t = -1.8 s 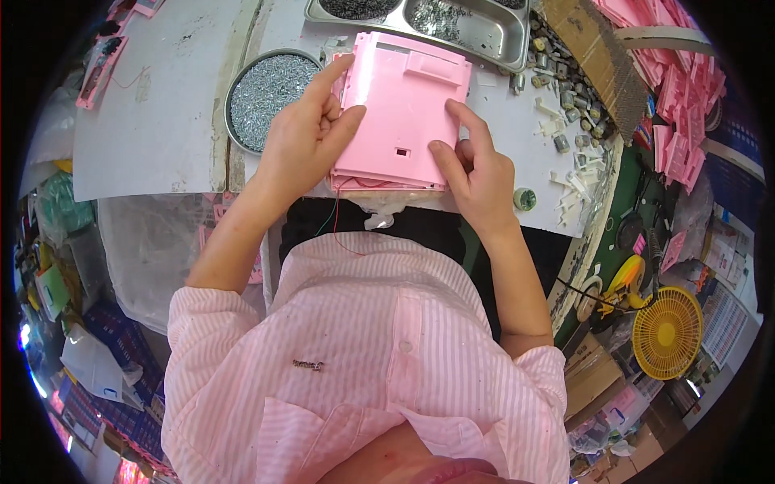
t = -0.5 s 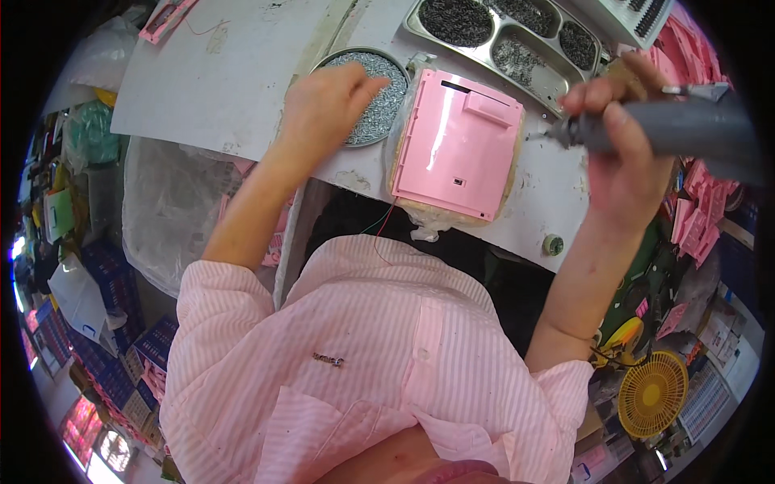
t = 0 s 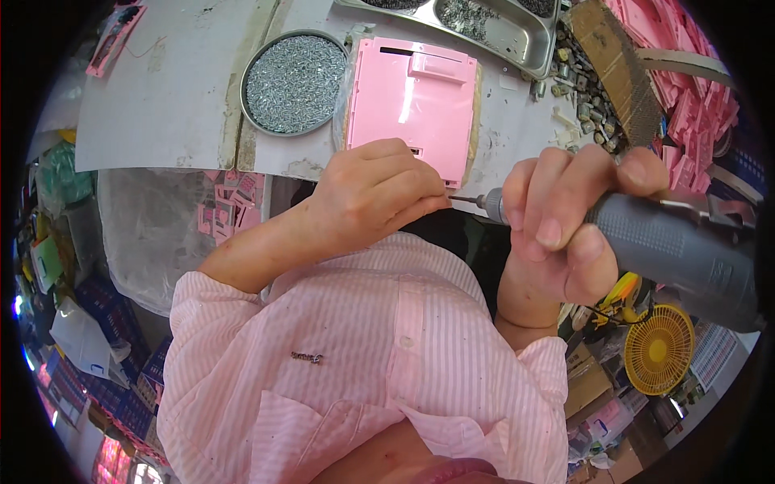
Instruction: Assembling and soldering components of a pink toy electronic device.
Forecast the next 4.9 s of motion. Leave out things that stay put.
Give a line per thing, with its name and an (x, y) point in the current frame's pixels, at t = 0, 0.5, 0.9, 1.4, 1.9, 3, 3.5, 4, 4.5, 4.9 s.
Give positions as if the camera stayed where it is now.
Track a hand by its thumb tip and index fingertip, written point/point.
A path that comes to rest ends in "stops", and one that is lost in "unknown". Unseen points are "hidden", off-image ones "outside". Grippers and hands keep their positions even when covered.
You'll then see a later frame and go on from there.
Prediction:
grey electric screwdriver: (642, 240) (633, 243) (628, 239) (581, 233) (616, 236) (642, 152) (629, 168) (642, 103) (596, 31) (574, 36)
left hand: (443, 203)/(436, 191) (444, 212)/(423, 195) (445, 208)/(428, 196) (435, 171)/(415, 170) (445, 190)/(452, 180) (406, 146)/(408, 135) (428, 174)/(425, 159) (420, 127)/(397, 128) (422, 138)/(417, 130) (404, 119)/(405, 105)
right hand: (584, 255)/(643, 145) (576, 271)/(622, 183) (557, 243)/(594, 176) (481, 192)/(510, 170) (559, 240)/(586, 173) (609, 169)/(629, 81) (585, 191)/(607, 104) (577, 62)/(605, 37) (514, 19)/(533, 4) (491, 46)/outside

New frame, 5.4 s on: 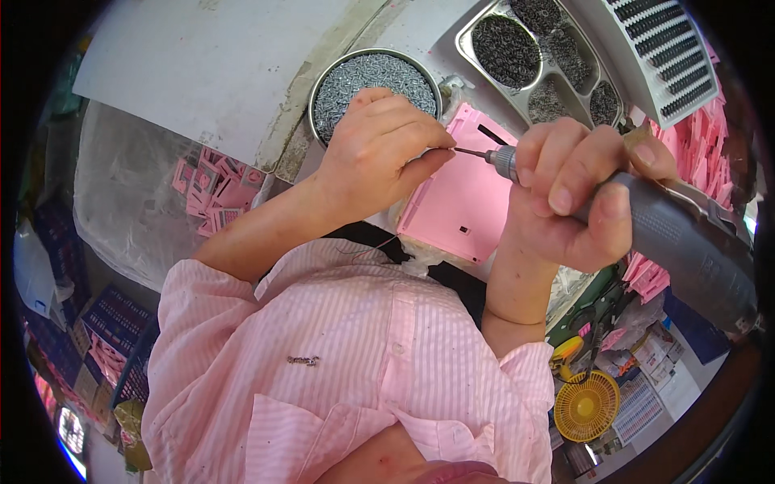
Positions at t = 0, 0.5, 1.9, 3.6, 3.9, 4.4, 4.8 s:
pink toy panel with back cover: (463, 188) (463, 188) (463, 188) (463, 188) (463, 188) (486, 171) (226, 137)
grey electric screwdriver: (660, 230) (634, 150) (646, 186) (625, 264) (590, 294) (547, 288) (640, 350)
left hand: (437, 154)/(444, 143) (389, 128)/(389, 115) (393, 100)/(382, 96) (424, 193)/(428, 184) (396, 191)/(425, 172) (478, 154)/(505, 134) (186, 185)/(167, 155)
right hand: (613, 205)/(650, 131) (569, 92)/(594, 68) (588, 140)/(619, 103) (554, 257)/(596, 190) (487, 282)/(529, 245) (439, 272)/(460, 255) (634, 406)/(660, 383)

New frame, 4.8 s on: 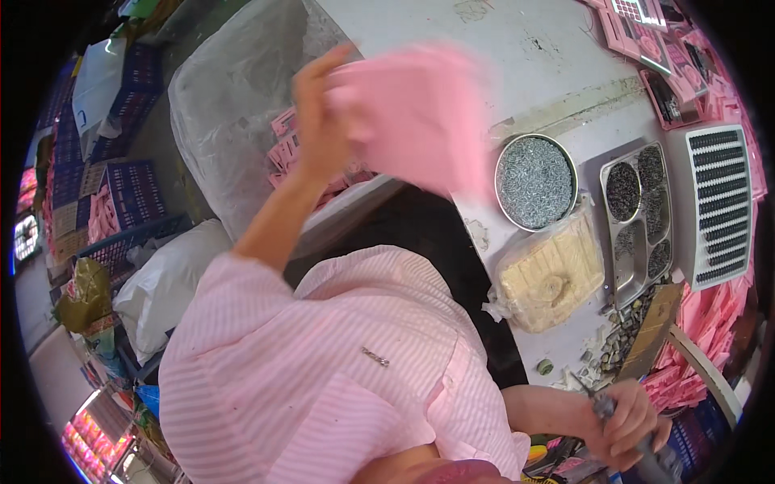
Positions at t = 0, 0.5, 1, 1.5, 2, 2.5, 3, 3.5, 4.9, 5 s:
grey electric screwdriver: (630, 438) (660, 394) (662, 389) (689, 360) stops
open pink toy panel with circuit board and wires: hidden (660, 6) (636, 5) (730, 180) (574, 316) (564, 275) stops
left hand: (373, 124)/(367, 88) (440, 28)/outside outside (683, 164)/(687, 143) (506, 317)/(525, 319) (507, 296)/(512, 288) (544, 306)/(557, 297) (547, 294)/(554, 288) (477, 291)/(461, 282) (477, 292)/(461, 283)
right hand: (631, 461)/(653, 445) (654, 382)/(669, 357) (666, 359)/(673, 345) (616, 376)/(657, 363) (597, 313)/(574, 301) (581, 285)/(582, 295) (573, 300)/(575, 302) (572, 318)/(572, 324) (500, 275)/(510, 279) (501, 274)/(511, 278)

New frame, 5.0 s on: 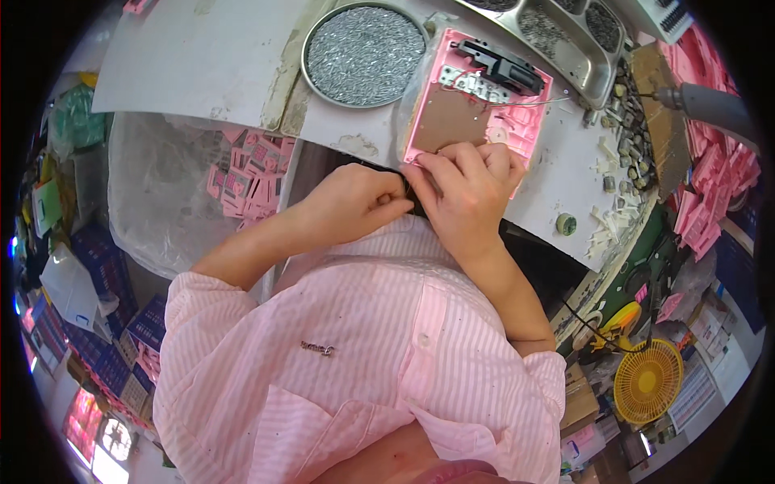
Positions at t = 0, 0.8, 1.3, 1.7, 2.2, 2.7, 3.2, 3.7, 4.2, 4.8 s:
black wheel with yellow center: hidden hidden hidden hidden (717, 106) (489, 162) stops
white plastic latch: hidden hidden hidden hidden hidden hidden hidden (605, 168) (624, 159) (600, 115)
left hand: (403, 202)/(386, 206) (411, 170)/(416, 155) (400, 175)/(409, 163) (400, 180)/(406, 170) (403, 182)/(419, 172) (400, 174)/(416, 164) (442, 123)/(458, 107) (579, 50)/(576, 46) (578, 55)/(581, 51) (580, 49)/(572, 41)
right hand: (411, 167)/(424, 163) (433, 182)/(441, 157) (501, 150)/(510, 131) unknown

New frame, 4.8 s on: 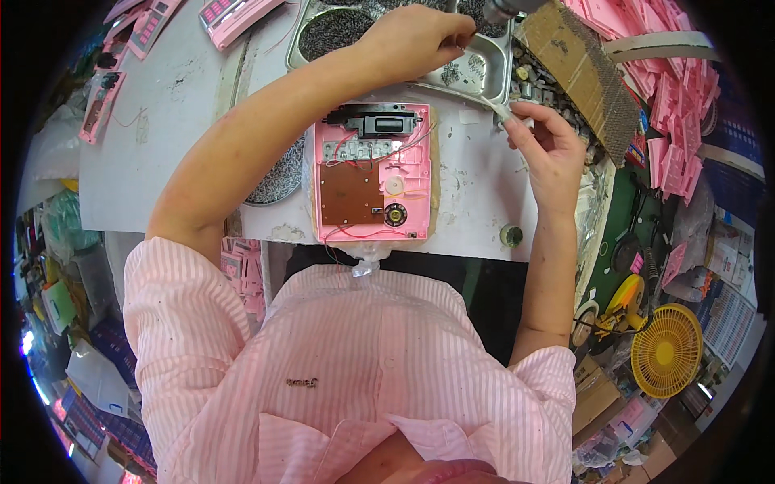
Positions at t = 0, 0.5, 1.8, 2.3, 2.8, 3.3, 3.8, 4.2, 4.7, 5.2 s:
white plastic latch: (503, 113) (473, 106) hidden (438, 206) (425, 228) (434, 189) (406, 187) (400, 182) (407, 184) (407, 184)
small silver motor: hidden hidden hidden hidden hidden hidden hidden hidden (493, 138) (557, 221)
left hand: (460, 52)/(452, 46) (458, 84)/(467, 68) (459, 54)/(413, 87) (394, 184)/(391, 216) (401, 218)/(390, 234) (381, 221)/(386, 209) (385, 225)/(386, 214) (375, 226)/(381, 213) (423, 191)/(418, 172) (569, 215)/(542, 224)
right hand: (505, 122)/(510, 107) (463, 81)/(464, 81) (467, 93)/(469, 80) (439, 223)/(450, 199) (433, 237)/(433, 208) (452, 206)/(450, 180) (427, 199)/(423, 183) (415, 197)/(411, 183) (494, 149)/(496, 131) (544, 234)/(554, 228)

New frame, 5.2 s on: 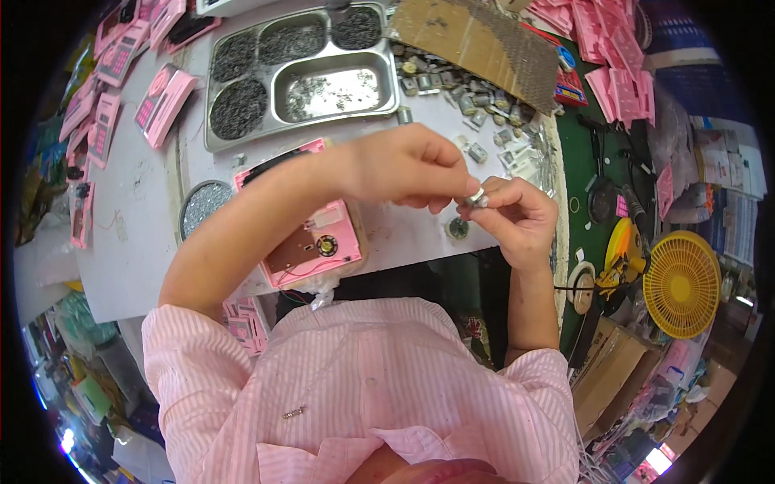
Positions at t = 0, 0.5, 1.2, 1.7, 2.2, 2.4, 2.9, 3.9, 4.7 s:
small silver motor: (476, 198) (541, 201) (471, 224) (451, 221) (375, 246) (376, 249) (375, 255) (368, 246) (325, 184)
left hand: (478, 189)/(459, 208) (504, 59)/(498, 51) (463, 86)/(468, 79) (368, 269)/(371, 241) (356, 269)/(351, 230) (358, 271)/(352, 230) (358, 272)/(345, 235) (320, 246)/(308, 225) (282, 199)/(280, 190)
right hand: (471, 217)/(480, 207) (554, 227)/(549, 216) (476, 240)/(468, 213) (443, 245)/(441, 205) (377, 266)/(366, 223) (379, 268)/(368, 224) (373, 273)/(375, 222) (370, 257)/(361, 240) (336, 189)/(329, 173)

